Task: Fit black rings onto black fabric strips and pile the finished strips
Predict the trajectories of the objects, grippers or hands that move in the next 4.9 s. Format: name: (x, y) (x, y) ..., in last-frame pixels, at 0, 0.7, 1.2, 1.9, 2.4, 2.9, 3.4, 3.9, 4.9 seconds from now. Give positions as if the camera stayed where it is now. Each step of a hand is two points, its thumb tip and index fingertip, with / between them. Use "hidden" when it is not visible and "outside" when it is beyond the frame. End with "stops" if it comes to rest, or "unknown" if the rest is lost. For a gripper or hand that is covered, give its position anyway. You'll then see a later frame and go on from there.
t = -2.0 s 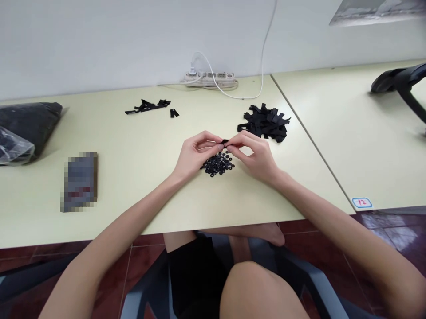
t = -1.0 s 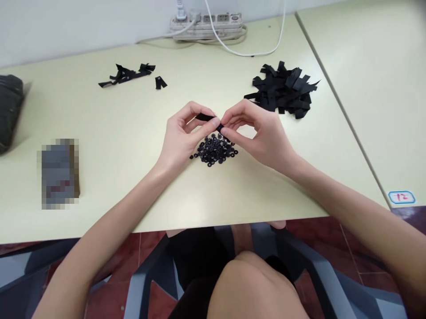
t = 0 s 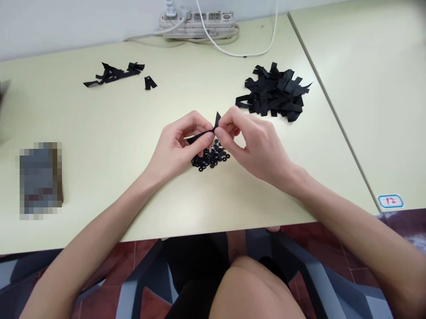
black fabric strip: (210, 131) (215, 139) (200, 121) (208, 134) (206, 132) (283, 62) hidden hidden hidden
black fabric strip: (150, 82) (150, 82) (150, 82) (150, 82) (150, 82) (150, 82) (150, 82) (174, 119) (216, 128)
left hand: (221, 136)/(210, 137) (226, 143)/(211, 145) (209, 123)/(199, 129) (216, 127)/(198, 144) (212, 126)/(200, 140) (197, 108)/(195, 121) (165, 102)/(154, 92) (181, 111)/(171, 111) (222, 137)/(215, 132)
right hand: (215, 132)/(214, 136) (220, 134)/(219, 144) (220, 135)/(210, 142) (219, 133)/(207, 135) (221, 132)/(208, 136) (283, 50)/(280, 64) (315, 46)/(306, 45) (269, 71)/(256, 85) (221, 125)/(216, 131)

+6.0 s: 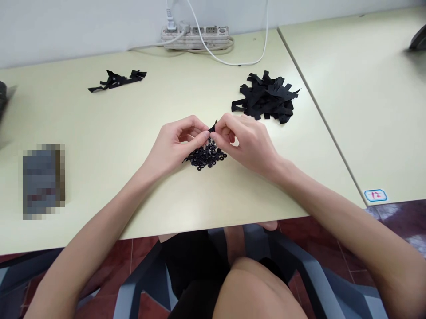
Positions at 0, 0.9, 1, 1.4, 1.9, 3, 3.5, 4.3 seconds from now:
black fabric strip: (211, 130) (215, 142) (215, 142) (216, 140) (206, 127) (201, 138) (206, 130) hidden
left hand: (213, 134)/(209, 139) (220, 143)/(212, 149) (220, 143)/(212, 149) (222, 141)/(211, 147) (211, 129)/(203, 135) (208, 133)/(198, 147) (198, 118)/(194, 125) (177, 112)/(172, 115)
right hand: (213, 135)/(215, 137) (224, 139)/(225, 149) (223, 141)/(226, 149) (223, 139)/(229, 147) (215, 140)/(215, 146) (213, 138)/(210, 147) (214, 132)/(213, 134) (251, 83)/(246, 96)

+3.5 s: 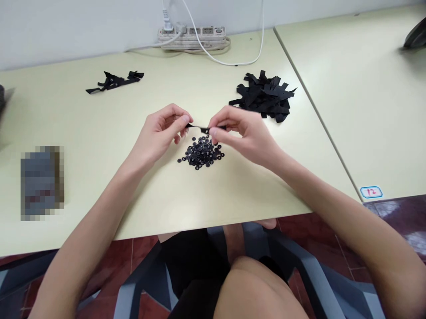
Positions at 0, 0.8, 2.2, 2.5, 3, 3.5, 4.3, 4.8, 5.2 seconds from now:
black fabric strip: hidden hidden (121, 102) (118, 91) (119, 89) (189, 145) (189, 144) (199, 133) (199, 137)
left hand: (195, 118)/(191, 125) (175, 112)/(170, 115) (133, 101)/(124, 101) (122, 89)/(110, 94) (126, 91)/(107, 81) (203, 149)/(193, 147) (203, 148)/(189, 147) (199, 138)/(188, 137) (204, 143)/(202, 142)
right hand: (211, 131)/(210, 134) (246, 83)/(241, 96) (220, 119)/(219, 126) (221, 115)/(221, 126) (218, 123)/(216, 133) (203, 138)/(200, 131) (202, 142)/(203, 145) (208, 133)/(216, 138) (208, 137)/(211, 140)

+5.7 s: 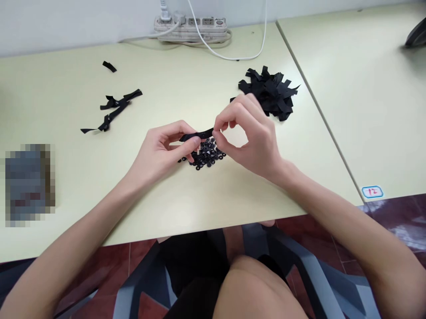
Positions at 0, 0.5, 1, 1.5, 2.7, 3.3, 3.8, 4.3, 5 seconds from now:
black fabric strip: (199, 135) (198, 143) (204, 146) (189, 126) (197, 139) (211, 131) hidden hidden hidden
black fabric strip: hidden hidden hidden hidden hidden hidden (108, 104) (92, 82) (209, 130)
left hand: (204, 141)/(199, 146) (209, 147)/(204, 153) (212, 150)/(207, 156) (198, 130)/(191, 138) (198, 135)/(189, 148) (192, 127)/(194, 139) (122, 103)/(117, 100) (154, 77)/(156, 93) (211, 138)/(209, 141)
right hand: (216, 129)/(215, 135) (209, 142)/(215, 148) (216, 142)/(214, 153) (213, 143)/(209, 151) (211, 145)/(202, 149) (210, 131)/(212, 130) (275, 74)/(287, 66) (269, 67)/(269, 77) (211, 133)/(215, 136)

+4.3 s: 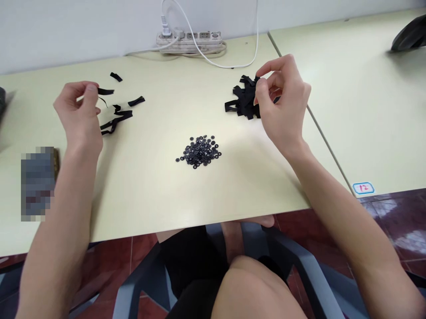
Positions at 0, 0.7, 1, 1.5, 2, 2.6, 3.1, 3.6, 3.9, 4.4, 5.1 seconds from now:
black fabric strip: (101, 91) (202, 130) (204, 131) (198, 135) (199, 140) (202, 146) (189, 128) (195, 134) (199, 139) (195, 137) (197, 147)
left hand: (153, 85)/(156, 99) (204, 137)/(203, 141) (207, 141)/(203, 146) (200, 140)/(197, 148) (205, 144)/(200, 152) (203, 148)/(200, 157) (195, 131)/(187, 141) (196, 137)/(192, 148) (200, 140)/(191, 153) (194, 134)/(184, 147) (200, 146)/(193, 154)
right hand: (254, 74)/(255, 82) (203, 133)/(208, 136) (204, 130)/(209, 134) (203, 135)/(201, 139) (202, 141)/(206, 149) (208, 141)/(209, 152) (210, 136)/(210, 147) (210, 137)/(196, 131) (208, 136)/(197, 140) (209, 134)/(200, 142) (206, 145)/(195, 148)

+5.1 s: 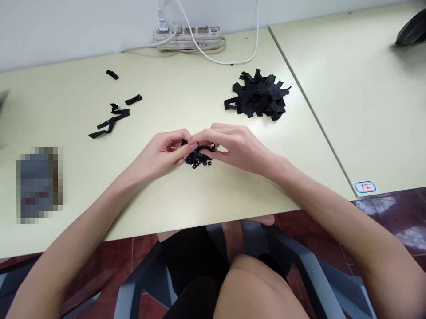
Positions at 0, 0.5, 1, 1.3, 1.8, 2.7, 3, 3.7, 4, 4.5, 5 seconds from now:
black fabric strip: (196, 146) (247, 79) (290, 61) hidden hidden hidden hidden hidden hidden hidden hidden
black fabric strip: (134, 99) (134, 99) (134, 99) (134, 99) (142, 106) (190, 140) (192, 131) (198, 131) (196, 133) (191, 138) (192, 140)
left hand: (199, 146)/(192, 154) (178, 119)/(175, 127) (127, 110)/(123, 112) (136, 107)/(131, 109) (141, 112)/(144, 110) (193, 142)/(190, 141) (192, 139)/(186, 140) (196, 142)/(191, 140) (197, 142)/(188, 137) (197, 142)/(187, 138) (201, 143)/(188, 139)
right hand: (205, 145)/(195, 147) (244, 74)/(250, 82) (304, 49)/(293, 70) (295, 56)/(287, 61) (263, 76)/(261, 78) (203, 135)/(206, 138) (207, 121)/(215, 128) (208, 122)/(215, 128) (213, 123)/(209, 116) (200, 154)/(189, 153) (197, 156)/(195, 157)

